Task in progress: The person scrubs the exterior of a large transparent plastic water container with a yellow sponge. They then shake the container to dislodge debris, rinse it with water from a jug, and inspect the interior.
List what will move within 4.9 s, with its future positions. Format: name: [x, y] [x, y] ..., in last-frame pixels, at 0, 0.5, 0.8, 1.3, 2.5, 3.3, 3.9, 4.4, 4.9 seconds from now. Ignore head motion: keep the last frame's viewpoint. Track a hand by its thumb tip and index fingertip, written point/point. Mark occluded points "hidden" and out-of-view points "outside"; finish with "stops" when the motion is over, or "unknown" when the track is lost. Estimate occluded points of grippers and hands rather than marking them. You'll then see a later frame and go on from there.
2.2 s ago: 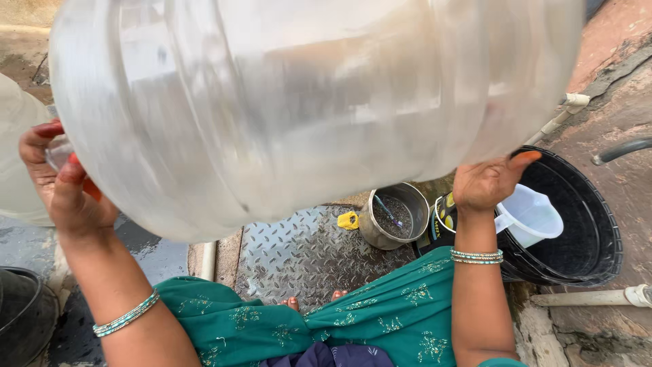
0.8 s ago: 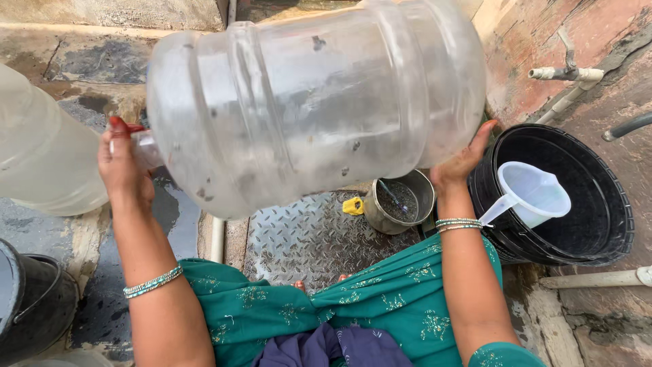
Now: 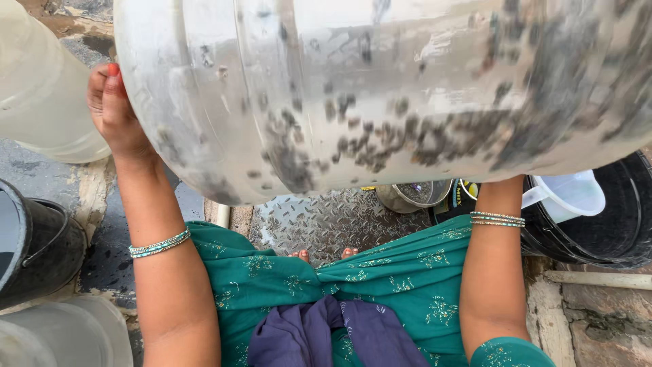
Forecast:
large transparent plastic water container with blue lettering: [382, 87] [319, 157] [343, 32] [340, 114] [328, 150] [328, 77] [353, 19] [333, 97] [322, 12]
left hand: [116, 73]/[125, 82] [171, 99]/[173, 119] [85, 82]/[85, 67] [172, 80]/[190, 105] [182, 100]/[188, 112] [150, 65]/[169, 84] [112, 46]/[120, 37] [159, 70]/[183, 99] [82, 53]/[76, 29]
right hand: [553, 104]/[519, 59] [438, 115]/[440, 131] [560, 107]/[545, 56] [485, 97]/[467, 101] [439, 111]/[445, 132] [491, 68]/[474, 61] [584, 72]/[575, 11] [464, 84]/[461, 92] [530, 75]/[522, 31]

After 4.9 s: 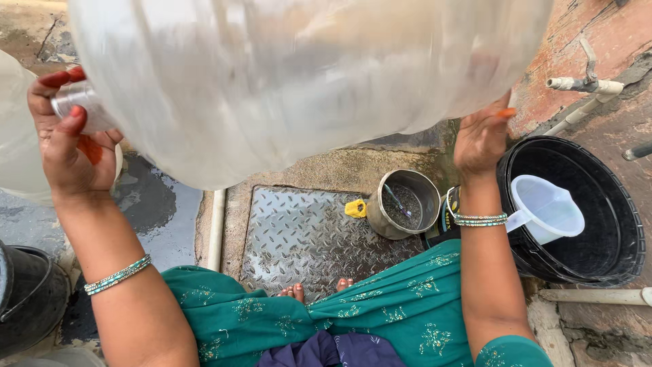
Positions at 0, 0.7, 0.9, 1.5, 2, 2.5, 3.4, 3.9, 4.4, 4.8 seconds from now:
large transparent plastic water container with blue lettering: [306, 66] [310, 174] [313, 109] [331, 113] [325, 77] [305, 114] [327, 102] [308, 142] [332, 102] [321, 176]
left hand: [80, 112]/[75, 90] [182, 142]/[175, 157] [149, 120]/[135, 114] [163, 115]/[176, 135] [115, 117]/[103, 101] [119, 112]/[139, 131] [95, 109]/[101, 110] [160, 134]/[154, 140] [101, 102]/[114, 108] [189, 144]/[185, 167]
right hand: [499, 112]/[489, 72] [409, 134]/[409, 149] [452, 116]/[449, 100] [486, 108]/[468, 94] [508, 108]/[492, 74] [457, 115]/[440, 103] [494, 124]/[463, 96] [431, 124]/[431, 120] [499, 114]/[474, 85] [420, 130]/[420, 145]

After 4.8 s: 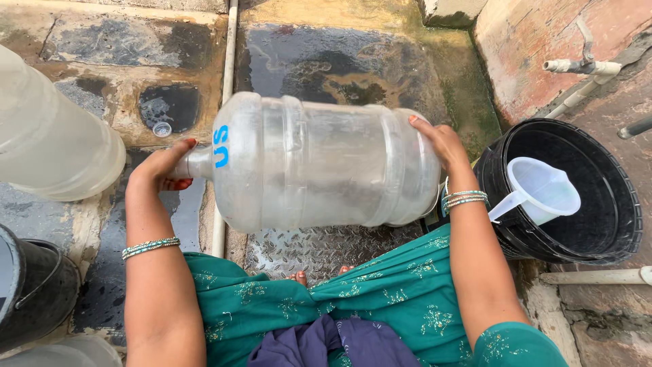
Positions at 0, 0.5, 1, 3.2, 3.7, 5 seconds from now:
large transparent plastic water container with blue lettering: [321, 165] [349, 86] [314, 182] [278, 37] [282, 171] [304, 77]
left hand: [192, 136]/[189, 159] [70, 107]/[91, 109] [190, 151]/[185, 175] [22, 113]/[14, 87] [183, 123]/[145, 123] [96, 163]/[53, 73]
right hand: [417, 117]/[418, 133] [517, 99]/[491, 60] [402, 128]/[411, 148] unknown

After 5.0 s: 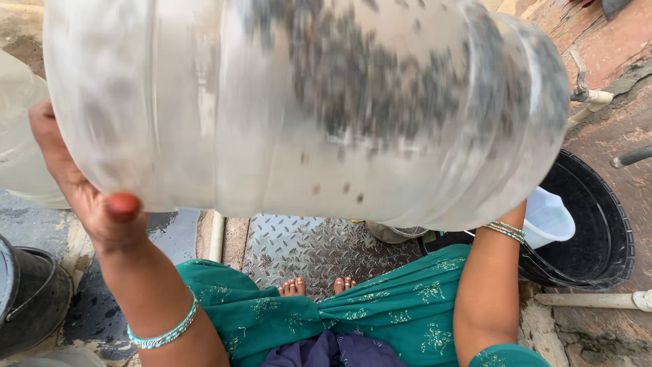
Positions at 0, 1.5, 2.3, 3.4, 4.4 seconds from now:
large transparent plastic water container with blue lettering: [311, 107] [307, 154] [309, 190] [320, 130] [293, 77]
left hand: [107, 192]/[68, 100] [211, 139]/[173, 143] [229, 150]/[197, 163] [193, 142]/[184, 130] [99, 143]/[88, 98]
right hand: [557, 134]/[525, 122] [453, 136]/[439, 146] [438, 151]/[431, 167] [481, 122]/[468, 128] [516, 121]/[487, 111]

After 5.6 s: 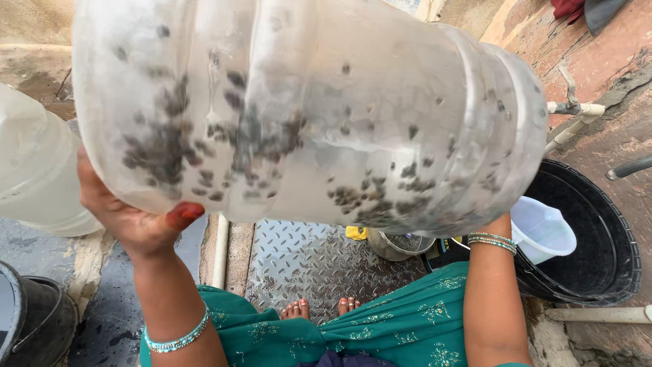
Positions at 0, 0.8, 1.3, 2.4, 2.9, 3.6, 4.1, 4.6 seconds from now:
large transparent plastic water container with blue lettering: [316, 117] [309, 115] [303, 205] [309, 126] [311, 170] [330, 129] [301, 148] [350, 130]
left hand: [197, 202]/[126, 127] [153, 224]/[90, 150] [222, 165]/[187, 177] [99, 189]/[116, 162] [222, 165]/[193, 158] [214, 186]/[153, 131] [172, 170]/[164, 146] [234, 159]/[199, 111]
right hand: [507, 147]/[469, 142] [500, 150]/[476, 132] [425, 167]/[417, 184] [509, 145]/[496, 129] [446, 163]/[435, 176] [503, 135]/[480, 134] [467, 146]/[449, 151] [479, 151]/[458, 161]

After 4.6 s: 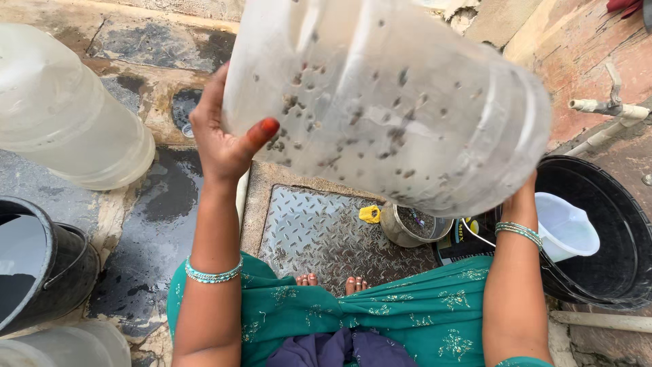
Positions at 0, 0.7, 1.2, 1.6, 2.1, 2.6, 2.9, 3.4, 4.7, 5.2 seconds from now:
large transparent plastic water container with blue lettering: [382, 107] [364, 97] [339, 175] [364, 108] [344, 156] [344, 95] [331, 187] [365, 100] [327, 182] [357, 94]
left hand: [273, 120]/[241, 71] [215, 195]/[168, 102] [246, 134]/[226, 147] [170, 131]/[187, 95] [250, 138]/[233, 145] [227, 183]/[161, 124] [253, 143]/[228, 159] [229, 211]/[184, 109] [244, 134]/[217, 151] [205, 206]/[140, 115]
right hand: [508, 142]/[484, 151] [548, 130]/[528, 107] [477, 135]/[468, 152] [611, 162]/[620, 119] [488, 137]/[475, 150] [528, 131]/[501, 124] [447, 158]/[439, 170] [533, 127]/[502, 115] [454, 150]/[445, 166] [581, 136]/[553, 111]

